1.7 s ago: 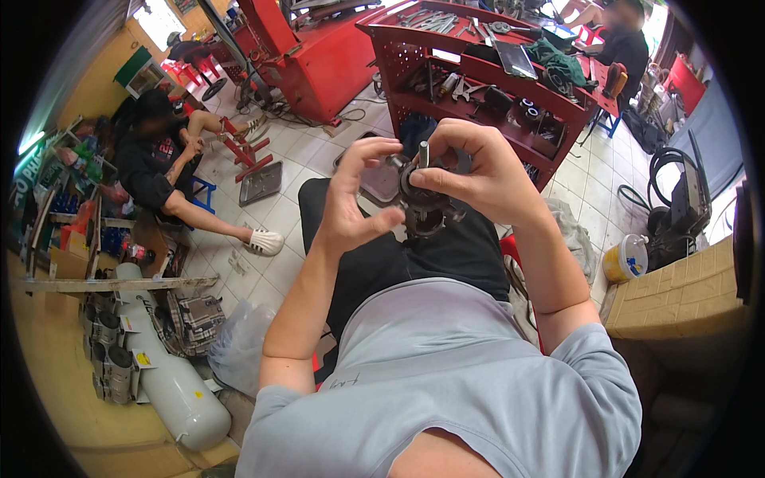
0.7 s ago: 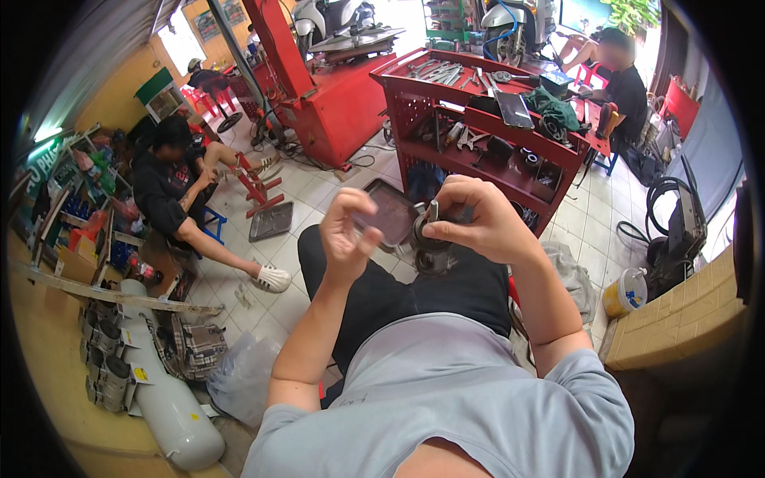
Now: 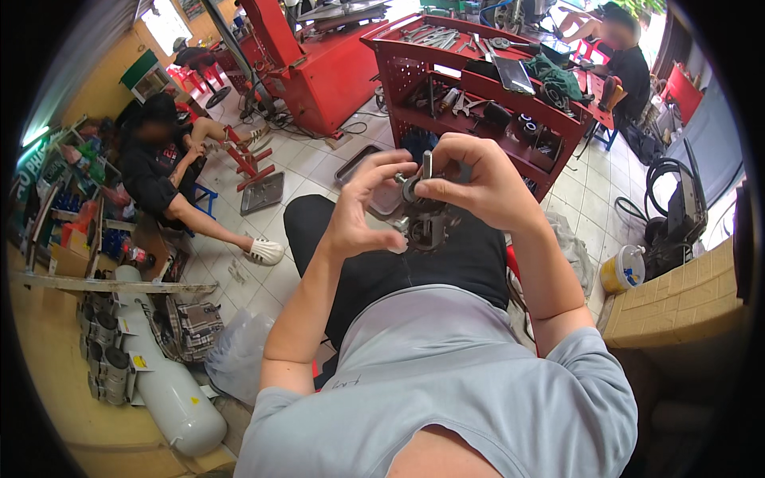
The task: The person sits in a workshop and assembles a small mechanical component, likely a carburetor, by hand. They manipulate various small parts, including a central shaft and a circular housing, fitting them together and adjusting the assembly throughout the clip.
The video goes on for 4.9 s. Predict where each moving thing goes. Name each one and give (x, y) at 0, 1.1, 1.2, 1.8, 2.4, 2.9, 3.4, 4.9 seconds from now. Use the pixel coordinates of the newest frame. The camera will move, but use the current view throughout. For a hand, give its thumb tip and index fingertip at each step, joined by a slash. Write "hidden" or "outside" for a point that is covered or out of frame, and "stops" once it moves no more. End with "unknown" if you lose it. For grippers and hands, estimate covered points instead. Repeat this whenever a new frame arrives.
left hand: (401, 232)/(405, 173) (301, 192)/(324, 207) (340, 185)/(346, 183) (341, 218)/(360, 204) (408, 243)/(406, 159) (358, 207)/(361, 169) (418, 248)/(407, 166) (355, 176)/(353, 178)

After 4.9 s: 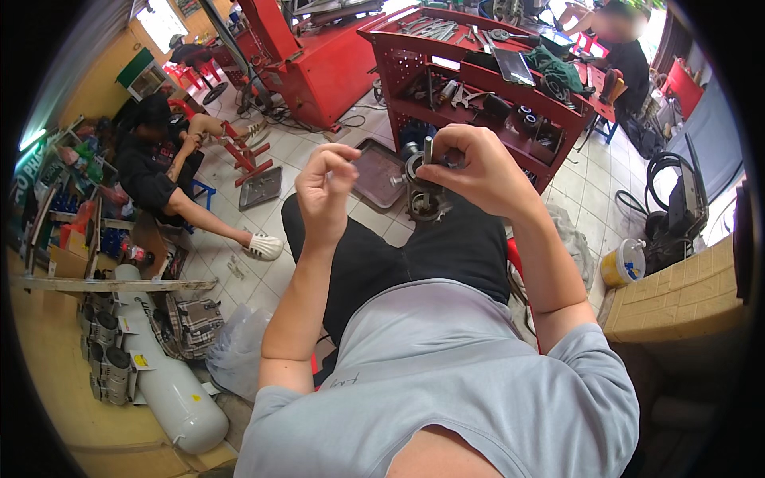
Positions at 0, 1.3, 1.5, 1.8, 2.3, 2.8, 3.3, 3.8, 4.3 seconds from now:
round metal puller assembly with bolts and central shaft: (423, 184) (401, 196) (402, 199) (392, 194) (394, 197) (389, 190) (389, 184) (383, 188) (382, 188)
left hand: (353, 170)/(351, 171) (429, 213)/(421, 198) (428, 216)/(421, 189) (421, 211)/(411, 180) (420, 212)/(410, 181) (416, 203)/(400, 176) (414, 199)/(401, 172) (416, 202)/(400, 175) (415, 202)/(394, 179)
right hand: (422, 173)/(435, 160) (410, 195)/(413, 179) (420, 199)/(409, 178) (416, 197)/(410, 169) (412, 197)/(411, 174) (411, 210)/(420, 187) (416, 195)/(407, 162) (400, 212)/(397, 170) (390, 208)/(397, 174)

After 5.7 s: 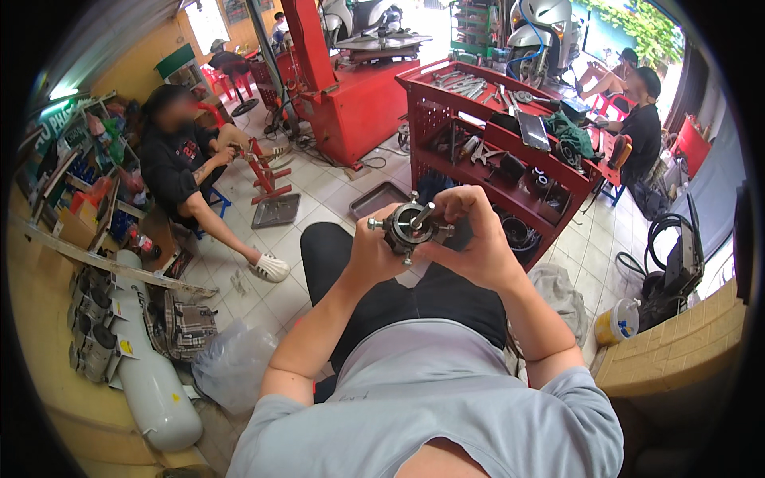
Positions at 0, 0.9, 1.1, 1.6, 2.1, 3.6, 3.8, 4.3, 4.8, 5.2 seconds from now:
round metal puller assembly with bolts and central shaft: (409, 227) (401, 219) (407, 224) (413, 228) (416, 233) (416, 234) (412, 226) (399, 214) (408, 223) (414, 226)
left hand: (435, 246)/(419, 215) (422, 235)/(415, 215) (424, 240)/(420, 216) (421, 239)/(414, 212) (425, 241)/(412, 215) (416, 245)/(413, 215) (417, 238)/(410, 212) (416, 233)/(408, 210) (417, 237)/(410, 210) (412, 240)/(408, 209)
right hand: (418, 250)/(439, 206) (416, 245)/(423, 237) (424, 251)/(421, 235) (453, 254)/(445, 220) (441, 264)/(440, 229) (444, 261)/(441, 231) (442, 253)/(436, 226) (429, 240)/(421, 218) (434, 243)/(427, 216) (441, 249)/(433, 217)

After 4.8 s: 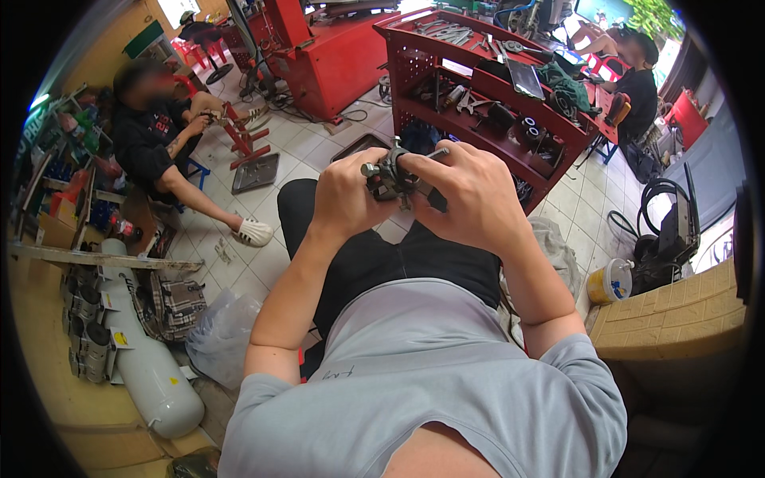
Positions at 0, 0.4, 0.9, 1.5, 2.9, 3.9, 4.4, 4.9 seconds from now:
round metal puller assembly with bolts and central shaft: (390, 174) (397, 178) (395, 175) (380, 163) (397, 185) (380, 167) (394, 174) (399, 185)
right hand: (421, 196)/(411, 166) (428, 202)/(418, 167) (421, 204)/(415, 169) (407, 187)/(403, 163) (433, 204)/(413, 172) (412, 192)/(399, 171) (441, 182)/(438, 144) (423, 197)/(425, 180)

